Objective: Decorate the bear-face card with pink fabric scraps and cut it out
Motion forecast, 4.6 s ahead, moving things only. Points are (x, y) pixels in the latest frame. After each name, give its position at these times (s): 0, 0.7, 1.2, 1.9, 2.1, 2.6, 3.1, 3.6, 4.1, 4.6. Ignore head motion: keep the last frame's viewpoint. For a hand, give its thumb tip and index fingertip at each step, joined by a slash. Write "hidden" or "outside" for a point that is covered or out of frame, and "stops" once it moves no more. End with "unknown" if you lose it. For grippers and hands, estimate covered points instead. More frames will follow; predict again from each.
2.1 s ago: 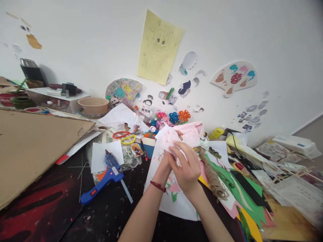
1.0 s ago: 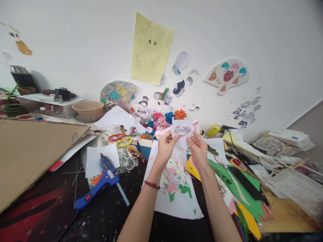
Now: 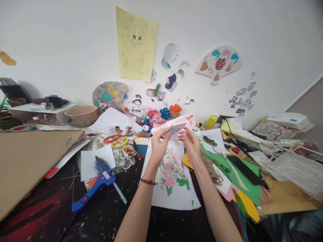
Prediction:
white bear-face card: (175, 129) (175, 126) (174, 126) (174, 127) (173, 127) (174, 137) (177, 140) stops
left hand: (172, 132)/(174, 130) (182, 141)/(181, 133) (180, 142)/(182, 142) (177, 140)/(181, 135) (177, 139)/(181, 135) (172, 134)/(172, 134) (175, 138)/(175, 137) (175, 138)/(173, 138) (174, 136)/(173, 136) (174, 137)/(173, 134)
right hand: (185, 134)/(183, 129) (188, 133)/(183, 133) (187, 133)/(180, 135) (189, 132)/(181, 130) (192, 131)/(181, 130) (181, 138)/(179, 133) (182, 140)/(189, 126) (181, 140)/(184, 129) (180, 140)/(180, 138) (179, 140)/(179, 140)

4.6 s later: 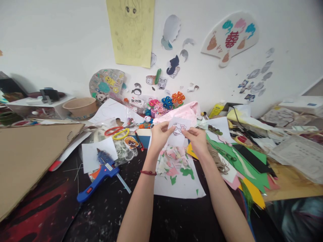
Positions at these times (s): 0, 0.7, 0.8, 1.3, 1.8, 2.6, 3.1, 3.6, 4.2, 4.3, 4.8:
white bear-face card: (178, 132) (180, 131) (180, 131) (178, 133) (179, 133) (179, 136) (177, 135) (177, 135) (177, 131) (179, 131) (185, 118)
left hand: (177, 127)/(175, 124) (173, 125)/(176, 126) (174, 125)/(176, 126) (172, 123)/(171, 121) (172, 123)/(171, 124) (174, 124)/(172, 125) (174, 123)/(171, 123) (178, 128)/(173, 129) (171, 131)/(179, 130) (171, 132)/(181, 132) (174, 124)/(178, 121)
right hand: (182, 130)/(182, 130) (185, 130)/(185, 129) (185, 130)/(185, 129) (181, 132)/(182, 131) (187, 128)/(184, 132) (186, 126)/(183, 129) (181, 132)/(180, 130) (181, 132)/(181, 130) (189, 126)/(188, 124) (193, 123)/(185, 124) (190, 127)/(188, 127)

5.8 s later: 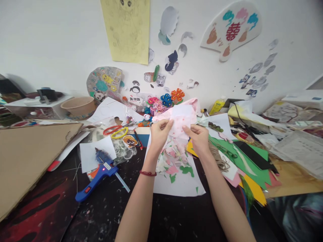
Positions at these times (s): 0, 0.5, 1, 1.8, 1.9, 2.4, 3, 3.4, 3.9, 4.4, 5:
white bear-face card: (181, 116) (179, 120) (178, 120) (173, 123) (173, 123) (177, 122) (178, 122) (183, 121) (166, 127) (145, 160) (141, 161)
small pink dotted fabric scrap: (180, 126) (180, 130) (179, 130) (177, 130) (177, 130) (177, 134) (177, 134) (183, 130) (167, 138) (143, 170) (138, 168)
blue hot glue gun: (103, 170) (103, 170) (103, 170) (103, 170) (103, 170) (103, 170) (103, 170) (103, 170) (100, 170) (103, 170) (100, 177)
left hand: (175, 121)/(174, 127) (181, 124)/(178, 127) (177, 124)/(176, 126) (173, 125)/(172, 125) (175, 126)/(173, 127) (177, 129)/(175, 131) (172, 125)/(170, 128) (148, 110)/(149, 112) (85, 192)/(82, 181) (95, 185)/(89, 175) (87, 191)/(89, 173)
right hand: (183, 128)/(183, 129) (182, 130)/(183, 132) (182, 129)/(183, 133) (190, 123)/(183, 126) (186, 125)/(181, 128) (181, 130)/(180, 135) (182, 130)/(181, 134) (187, 126)/(194, 135) (171, 132)/(174, 139) (145, 164)/(147, 162) (140, 175)/(138, 172)

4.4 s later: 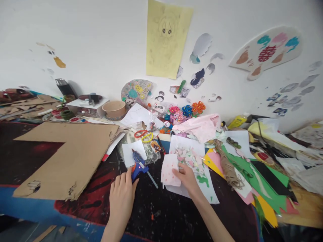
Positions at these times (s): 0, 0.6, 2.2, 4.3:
white bear-face card: (170, 165) (167, 165) (168, 163) (179, 157)
small pink dotted fabric scrap: (170, 173) (168, 172) (169, 171) (201, 173)
blue hot glue gun: (138, 167) (137, 172) (132, 200) (166, 180)
left hand: (136, 177)/(131, 169) (132, 181)/(133, 169) (133, 208)/(138, 205) (170, 181)/(172, 182)
right hand: (172, 169)/(171, 167) (169, 177)/(167, 175) (170, 181)/(169, 178) (207, 174)/(208, 173)

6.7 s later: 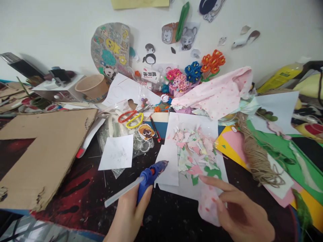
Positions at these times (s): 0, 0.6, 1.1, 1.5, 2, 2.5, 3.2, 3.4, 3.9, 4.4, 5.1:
small pink dotted fabric scrap: (209, 204) (184, 204) (185, 204) (178, 206) stops
blue hot glue gun: hidden (148, 176) (145, 169) (142, 164) (144, 164) (150, 180) (151, 167) (152, 170) (151, 169) (149, 174) (141, 170)
right hand: (215, 198)/(219, 206) (192, 193)/(191, 201) (193, 194)/(192, 200) (182, 194)/(181, 198) stops

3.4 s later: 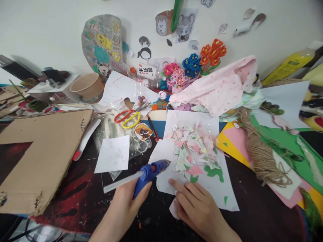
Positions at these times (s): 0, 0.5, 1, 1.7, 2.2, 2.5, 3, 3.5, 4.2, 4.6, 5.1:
blue hot glue gun: (149, 172) (148, 170) (146, 176) (137, 172) (145, 183) (145, 186) (132, 178) (140, 183) (135, 180) (134, 180) (130, 180)
left hand: (148, 178)/(143, 187) (147, 177)/(145, 178) (143, 182)/(140, 190) (137, 186)/(131, 198) (139, 188)/(132, 201) (137, 190)/(132, 201) (132, 188)/(127, 199) (136, 193)/(132, 200) (133, 194)/(131, 196) (131, 195)/(131, 194) (129, 198)/(126, 201)

